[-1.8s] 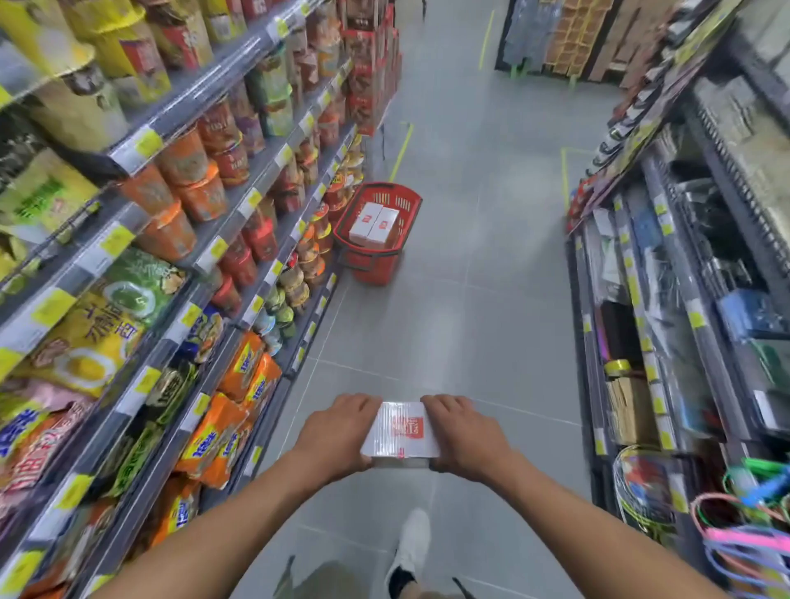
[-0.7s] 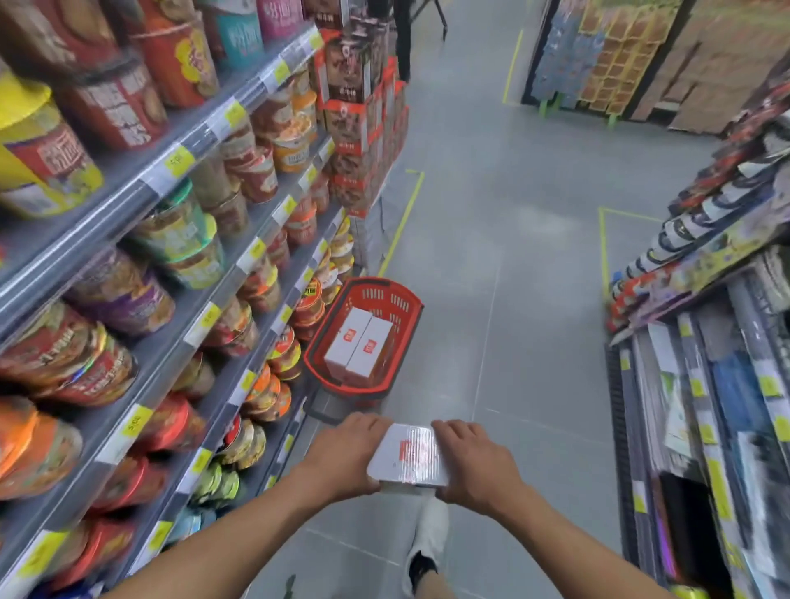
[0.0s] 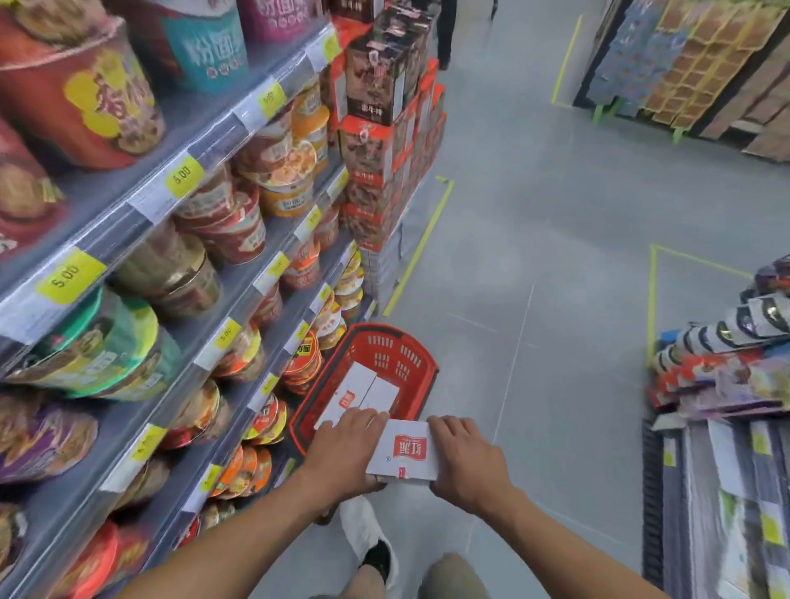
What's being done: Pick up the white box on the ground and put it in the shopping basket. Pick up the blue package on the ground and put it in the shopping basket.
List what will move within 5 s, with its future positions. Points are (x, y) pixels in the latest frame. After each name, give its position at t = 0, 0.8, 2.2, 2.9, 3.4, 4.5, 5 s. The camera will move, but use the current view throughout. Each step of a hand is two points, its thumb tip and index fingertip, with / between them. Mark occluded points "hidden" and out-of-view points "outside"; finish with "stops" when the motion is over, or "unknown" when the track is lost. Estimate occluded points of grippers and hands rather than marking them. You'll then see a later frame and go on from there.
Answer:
small white box with red logo: (404, 451) (419, 352) (393, 341) (392, 362) (392, 362) hidden hidden
left hand: (388, 474)/(386, 407) (389, 357)/(405, 324) (390, 358)/(379, 343) (399, 308)/(379, 266) (330, 323)/(276, 267) outside unknown
right hand: (425, 469)/(430, 417) (443, 324)/(447, 320) (393, 348)/(402, 346) (407, 299)/(433, 248) (366, 303)/(361, 222) outside unknown

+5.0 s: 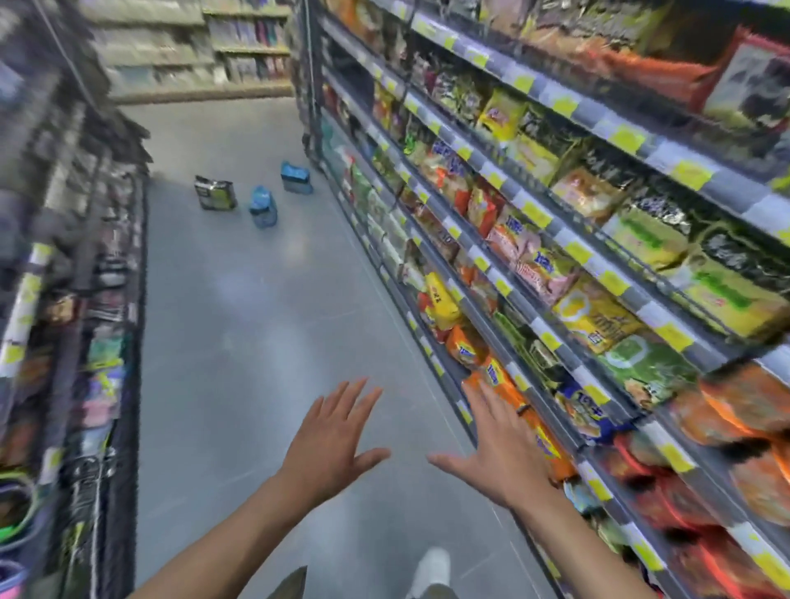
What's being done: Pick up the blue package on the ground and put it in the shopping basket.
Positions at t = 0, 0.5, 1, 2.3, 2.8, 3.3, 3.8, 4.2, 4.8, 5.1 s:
blue noodle package: (262, 206) (262, 206) (262, 206) (262, 206) (262, 206) (262, 206) (261, 206) (271, 220) stops
left hand: (386, 454)/(373, 399) (346, 319)/(326, 289) (300, 249)/(278, 233) (231, 112)/(218, 102) (228, 105)/(219, 100) (252, 173)/(247, 174) (252, 198)/(257, 200) (242, 205)/(252, 209) (251, 203)/(262, 211) (255, 203)/(265, 217)
right hand: (428, 451)/(467, 374) (374, 311)/(393, 267) (320, 232)/(329, 202) (244, 100)/(255, 92) (239, 89)/(251, 91) (263, 167)/(267, 162) (260, 185)/(267, 189) (285, 201)/(283, 211) (289, 208)/(279, 214) (282, 205)/(275, 215)

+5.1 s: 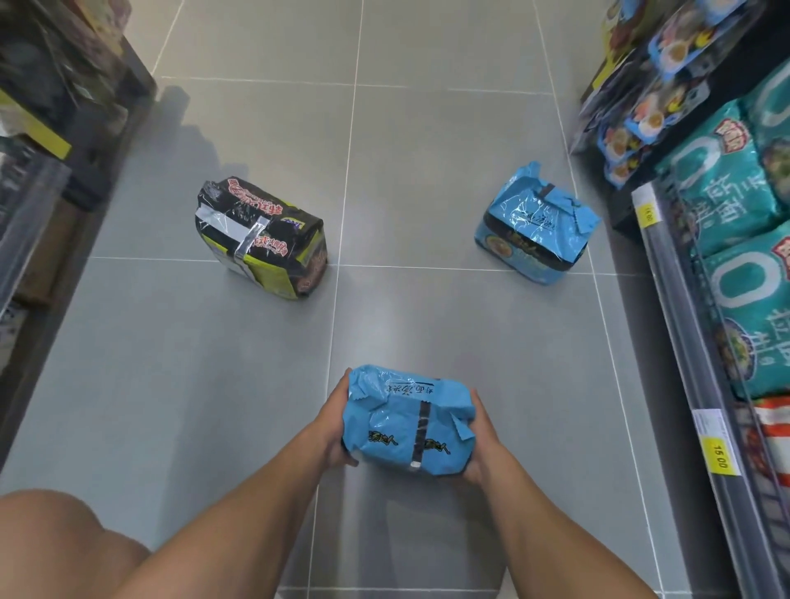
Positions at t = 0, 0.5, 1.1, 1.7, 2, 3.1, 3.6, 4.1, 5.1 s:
blue noodle package: (409, 420) (453, 445) hidden hidden hidden hidden hidden hidden hidden
left hand: (367, 370)/(386, 404) (373, 346)/(443, 418) unknown
right hand: (459, 387)/(423, 406) (538, 378)/(473, 425) unknown

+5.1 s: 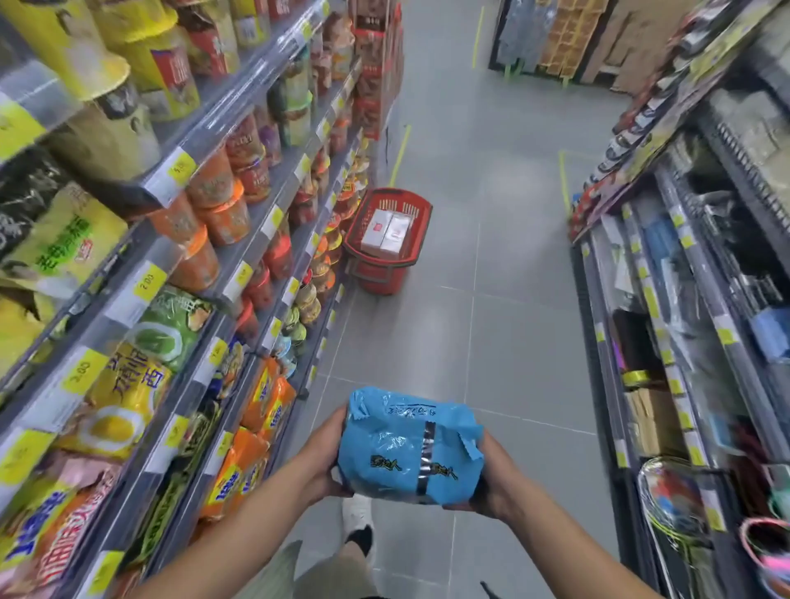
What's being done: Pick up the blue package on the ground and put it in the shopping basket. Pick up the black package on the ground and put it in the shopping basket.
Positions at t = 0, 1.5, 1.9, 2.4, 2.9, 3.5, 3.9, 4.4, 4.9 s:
blue noodle package: (411, 447) (409, 239) (402, 233) (405, 231) (406, 220) (407, 217) (407, 217) (407, 217) hidden
left hand: (362, 407)/(378, 433) (393, 142)/(404, 152) (388, 157)/(395, 163) (393, 162)/(394, 171) (404, 161)/(397, 161) (415, 108)/(401, 97) (406, 79)/(383, 60) (386, 115)/(347, 103) (414, 279)/(372, 319)
right hand: (445, 424)/(435, 442) (438, 156)/(420, 172) (423, 160)/(418, 167) (425, 169)/(418, 181) (415, 164)/(420, 172) (415, 101)/(431, 92) (418, 66)/(417, 45) (387, 95)/(355, 80) (403, 260)/(329, 252)

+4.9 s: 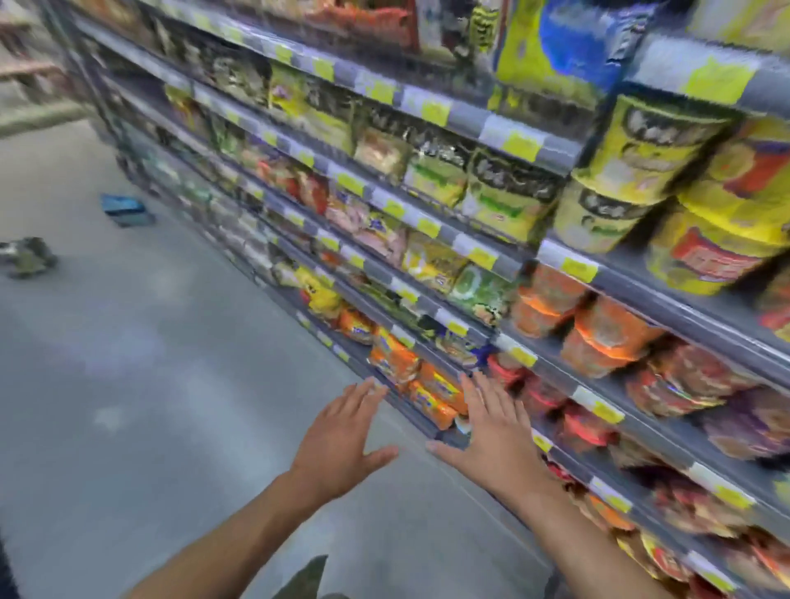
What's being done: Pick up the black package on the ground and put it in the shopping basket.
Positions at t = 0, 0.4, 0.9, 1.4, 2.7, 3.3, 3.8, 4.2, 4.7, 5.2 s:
left hand: (400, 445)/(381, 385) (219, 398)/(201, 362) (127, 299)/(99, 285) (48, 243)/(13, 236) outside outside outside outside outside outside/(11, 259)
right hand: (425, 440)/(462, 366) (238, 385)/(276, 319) (147, 285)/(167, 242) (81, 225)/(90, 192) outside outside outside outside (21, 207)/(32, 225) (42, 241)/(28, 254)

